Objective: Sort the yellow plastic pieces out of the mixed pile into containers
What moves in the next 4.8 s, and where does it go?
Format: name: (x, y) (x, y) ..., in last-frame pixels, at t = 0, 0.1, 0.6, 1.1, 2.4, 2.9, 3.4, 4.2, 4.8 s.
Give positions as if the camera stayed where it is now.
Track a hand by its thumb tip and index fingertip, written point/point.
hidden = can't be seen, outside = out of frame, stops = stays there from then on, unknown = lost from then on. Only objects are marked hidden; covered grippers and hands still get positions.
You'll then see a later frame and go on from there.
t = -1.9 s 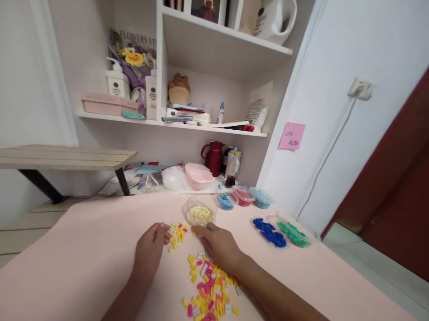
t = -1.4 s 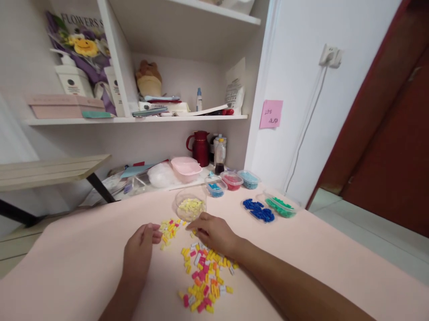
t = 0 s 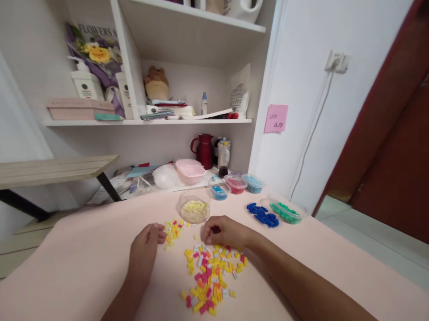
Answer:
pale yellow plastic piece: hidden hidden (197, 238) (195, 214) hidden hidden hidden hidden hidden
pale yellow plastic piece: hidden hidden hidden hidden hidden hidden hidden (192, 230) (197, 206)
left hand: (159, 224)/(164, 230) (159, 224)/(164, 231) (159, 224)/(164, 233) (153, 225)/(160, 232) (163, 227)/(168, 232) (172, 228)/(175, 231) (177, 230)/(179, 231) (156, 226)/(160, 226) (156, 227)/(160, 227)
right hand: (208, 243)/(205, 242) (206, 236)/(201, 237) (201, 240)/(195, 238) (198, 215)/(196, 215) (193, 238)/(183, 235) (192, 240)/(184, 239) (192, 241)/(186, 240) (200, 230)/(195, 233) (200, 205)/(195, 209)

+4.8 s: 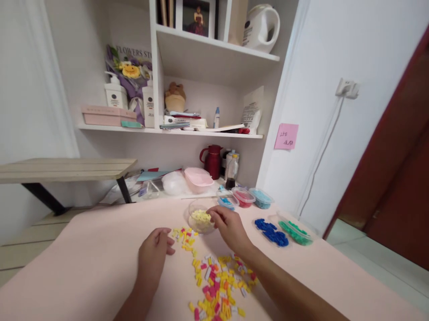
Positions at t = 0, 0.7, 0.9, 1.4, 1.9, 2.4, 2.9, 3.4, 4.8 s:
pale yellow plastic piece: hidden hidden hidden hidden hidden hidden (199, 253) (207, 216) hidden
left hand: (168, 232)/(170, 233) (168, 233)/(171, 233) (167, 233)/(171, 233) (168, 233)/(171, 233) (169, 233)/(173, 235) (170, 234)/(173, 235) (170, 234)/(173, 235) (170, 232)/(174, 233) (175, 248)/(190, 246)
right hand: (211, 214)/(206, 218) (208, 247)/(198, 249) (213, 247)/(202, 245) (213, 251)/(207, 251) (218, 212)/(214, 204) (200, 254)/(191, 252) (205, 251)/(203, 252) (211, 218)/(205, 216) (211, 247)/(205, 249)

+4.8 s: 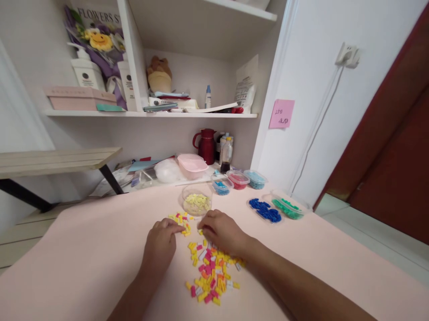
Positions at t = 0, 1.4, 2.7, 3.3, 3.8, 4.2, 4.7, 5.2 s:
left hand: (170, 234)/(185, 231) (160, 228)/(169, 224) (161, 228)/(169, 225) (168, 233)/(181, 231) (172, 235)/(188, 233) (174, 237)/(188, 237) (157, 228)/(167, 220) (156, 231)/(166, 218)
right hand: (205, 229)/(200, 231) (207, 191)/(206, 192) (211, 215)/(210, 215) (201, 225)/(190, 223) (200, 229)/(201, 233) (199, 231)/(190, 233) (199, 234)/(193, 238) (201, 190)/(195, 184)

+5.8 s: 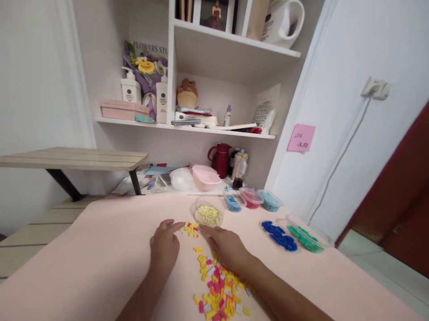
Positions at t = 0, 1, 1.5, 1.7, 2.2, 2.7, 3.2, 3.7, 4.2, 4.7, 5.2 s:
left hand: (167, 238)/(183, 225) (178, 243)/(197, 229) (180, 248)/(201, 234) (180, 247)/(200, 233) (180, 243)/(196, 229) (184, 244)/(198, 248) (173, 234)/(185, 234) (168, 233)/(180, 233) (169, 234)/(180, 234) (168, 233)/(179, 231) (168, 233)/(176, 224)
right hand: (210, 239)/(201, 228) (214, 242)/(204, 227) (214, 240)/(207, 235) (215, 239)/(209, 237) (215, 244)/(206, 243) (209, 241)/(201, 234) (210, 242)/(205, 244) (210, 246)/(203, 243) (208, 251)/(198, 253) (215, 255)/(206, 256) (217, 198)/(211, 192)

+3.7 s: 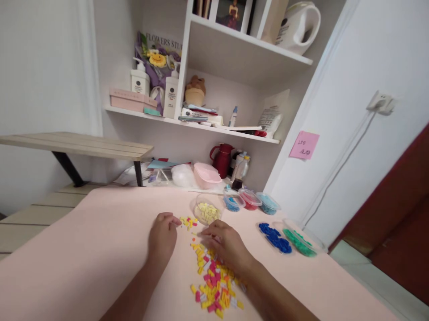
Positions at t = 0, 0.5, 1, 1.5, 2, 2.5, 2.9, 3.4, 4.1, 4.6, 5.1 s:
large pile of mixed plastic pieces: (214, 282) (214, 282) (214, 282) (214, 282) (214, 282) (214, 282) (214, 282) (214, 282) (214, 282) (212, 281) (210, 289)
left hand: (167, 225)/(179, 225) (168, 226)/(179, 226) (168, 224)/(179, 224) (167, 224)/(175, 217) (169, 225)/(177, 217) (169, 223)/(176, 216) (169, 224)/(175, 217) (171, 226)/(177, 219) stops
right hand: (209, 240)/(201, 237) (206, 245)/(196, 246) (212, 249)/(204, 249) (218, 195)/(213, 188) (202, 231)/(193, 227) (203, 234)/(197, 234) (218, 202)/(213, 199) (206, 230)/(197, 226) (232, 222)/(225, 224) (215, 275)/(203, 244) (203, 258)/(189, 253)

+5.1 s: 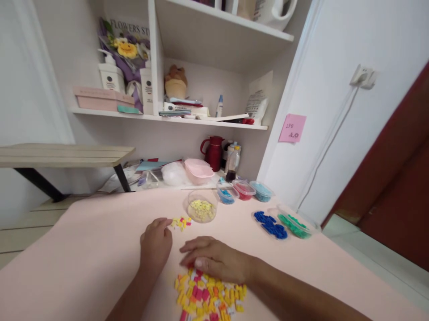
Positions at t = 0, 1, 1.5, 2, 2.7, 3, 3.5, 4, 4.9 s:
large pile of mixed plastic pieces: (206, 292) (209, 283) stops
small cluster of mixed plastic pieces: (180, 224) (186, 231) (189, 230) (192, 233) stops
left hand: (163, 229)/(171, 223) (166, 238)/(183, 226) (170, 238)/(186, 223) (174, 234)/(184, 223) (173, 232)/(180, 225) (173, 232)/(182, 226) stops
right hand: (196, 262)/(181, 259) (197, 233)/(187, 222) (203, 231)/(193, 218) (214, 230)/(203, 226) (217, 229)/(208, 229) (214, 236)/(205, 235) (216, 237)/(208, 238) (216, 199)/(214, 199) (206, 237)/(198, 230)

